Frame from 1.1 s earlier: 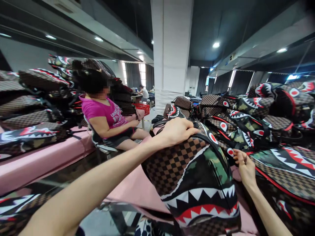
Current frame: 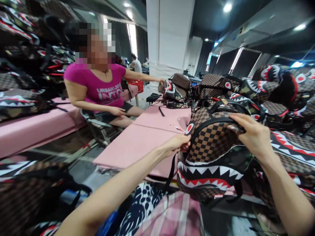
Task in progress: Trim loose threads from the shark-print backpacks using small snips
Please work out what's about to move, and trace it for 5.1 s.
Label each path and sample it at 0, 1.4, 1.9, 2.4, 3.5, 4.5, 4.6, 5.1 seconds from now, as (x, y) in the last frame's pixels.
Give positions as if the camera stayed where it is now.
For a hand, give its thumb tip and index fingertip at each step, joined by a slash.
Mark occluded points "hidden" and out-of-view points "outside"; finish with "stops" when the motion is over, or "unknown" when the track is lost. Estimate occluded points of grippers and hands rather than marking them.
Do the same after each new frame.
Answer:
checkered camo shark-print backpack: (216, 156) (212, 152) (215, 151) (187, 187) (173, 206) (178, 183) (176, 183) (167, 186)
left hand: (191, 138)/(188, 145) (185, 169)/(179, 175) (182, 168)/(184, 165) (197, 179)/(191, 178) (180, 188)/(190, 170) outside outside (145, 224)/(154, 228)
right hand: (236, 128)/(235, 117) (239, 146)/(239, 139) (240, 146)/(241, 138) (234, 163)/(227, 155) (182, 221)/(180, 226) outside outside outside

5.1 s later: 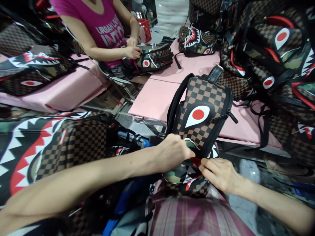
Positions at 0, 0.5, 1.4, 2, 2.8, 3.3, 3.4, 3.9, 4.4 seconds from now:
checkered camo shark-print backpack: (199, 131) (201, 132) (199, 135) (196, 137) (195, 141) (196, 144) (195, 143) stops
small black thread snips: hidden hidden (221, 146) hidden hidden hidden hidden hidden (222, 136)
left hand: (184, 154)/(190, 157) (183, 147)/(185, 153) (186, 172)/(190, 166) (181, 171)/(188, 166) (178, 171)/(187, 165) (180, 172)/(188, 166) (180, 171)/(187, 166) (181, 172)/(188, 166) (184, 168)/(189, 166)
right hand: (206, 169)/(202, 172) (212, 167)/(204, 167) (218, 150)/(215, 140) (187, 149)/(193, 151) (190, 152)/(194, 152) (186, 170)/(198, 172) (186, 160)/(195, 171) (187, 151)/(193, 150) (215, 145)/(209, 130)

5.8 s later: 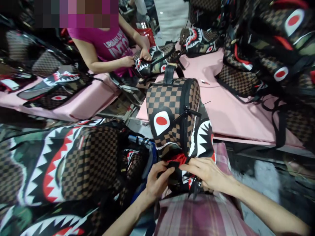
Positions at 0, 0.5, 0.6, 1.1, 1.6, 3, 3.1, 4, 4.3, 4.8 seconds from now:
checkered camo shark-print backpack: (178, 131) (172, 142) (179, 142) (243, 141) (234, 157) (233, 144) (238, 153) (230, 139) (235, 137) (236, 141)
small black thread snips: (194, 186) (212, 133) (216, 138) (268, 192) (269, 184) (241, 147) (255, 153) (253, 209) (261, 208) (285, 177)
right hand: (194, 174)/(181, 170) (206, 130)/(205, 132) unknown

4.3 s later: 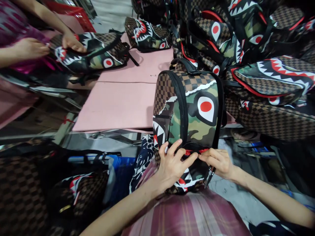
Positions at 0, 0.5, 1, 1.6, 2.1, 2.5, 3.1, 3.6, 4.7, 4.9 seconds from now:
checkered camo shark-print backpack: (188, 125) (188, 128) (188, 129) (157, 130) (159, 136) (163, 141) (168, 131) (192, 73) (193, 66) (191, 64)
small black thread snips: (210, 174) (221, 145) (226, 154) (201, 153) (181, 153) (167, 152) (195, 125) (215, 108) (228, 30) (259, 42)
left hand: (185, 156)/(194, 156) (185, 162)/(197, 164) (183, 162)/(194, 164) (153, 162)/(159, 163) (131, 154)/(130, 148) (122, 117)/(119, 110) (149, 74)/(151, 83) (178, 48)/(160, 15) (194, 10)/(194, 26) (191, 8)/(192, 25)
right hand: (205, 160)/(199, 159) (223, 148)/(224, 142) (212, 159)/(211, 147) (173, 167)/(171, 167) (177, 163)/(175, 165) (171, 141)/(174, 149) (188, 121)/(192, 105) (205, 102)/(208, 86) (223, 21)/(211, 20) (235, 26)/(225, 56)

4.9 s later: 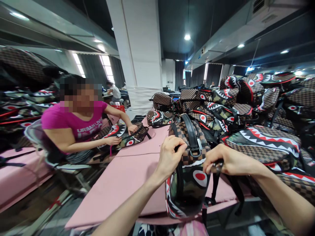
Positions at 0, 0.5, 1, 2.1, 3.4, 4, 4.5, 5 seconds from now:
checkered camo shark-print backpack: (187, 169) (188, 167) (190, 168) (191, 160) (193, 159) (184, 162) (191, 161) (192, 160)
small black thread snips: (216, 165) (199, 147) (198, 147) (217, 154) (213, 146) (207, 135) (223, 137) hidden
left hand: (184, 145)/(186, 150) (187, 142)/(188, 145) (187, 139)/(188, 142) (184, 115)/(176, 124) (192, 137)/(192, 130) (173, 132)/(172, 135) (187, 132)/(182, 136) (185, 134)/(178, 139)
right hand: (203, 160)/(203, 168) (202, 144)/(203, 144) (201, 143)/(202, 143) (210, 153)/(208, 147) (210, 144)/(207, 137) (205, 132)/(202, 131) (219, 137)/(215, 136) (216, 137)/(217, 141)

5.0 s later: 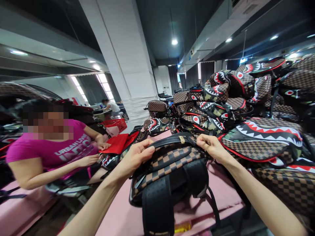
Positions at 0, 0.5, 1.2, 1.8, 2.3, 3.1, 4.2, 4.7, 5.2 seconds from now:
checkered camo shark-print backpack: (170, 174) (169, 176) (163, 185) (164, 189) (168, 191) (170, 196) (171, 195) (165, 198) (177, 195)
small black thread snips: hidden hidden (178, 173) (197, 157) (209, 154) (212, 170) (182, 132) (178, 132) (185, 133)
left hand: (156, 146)/(154, 151) (155, 148)/(153, 152) (169, 133)/(166, 144) (162, 140)/(162, 148) (155, 148)/(157, 141) (185, 205)/(180, 175) (166, 186)/(169, 162) (138, 151)/(148, 150) (165, 145)/(170, 150)
right hand: (199, 142)/(201, 146) (197, 142)/(198, 146) (186, 169)/(175, 166) (203, 156)/(196, 155) (209, 155)/(205, 156) (210, 171)/(210, 177) (175, 144)/(175, 146) (170, 144)/(178, 146) (174, 143)/(182, 145)

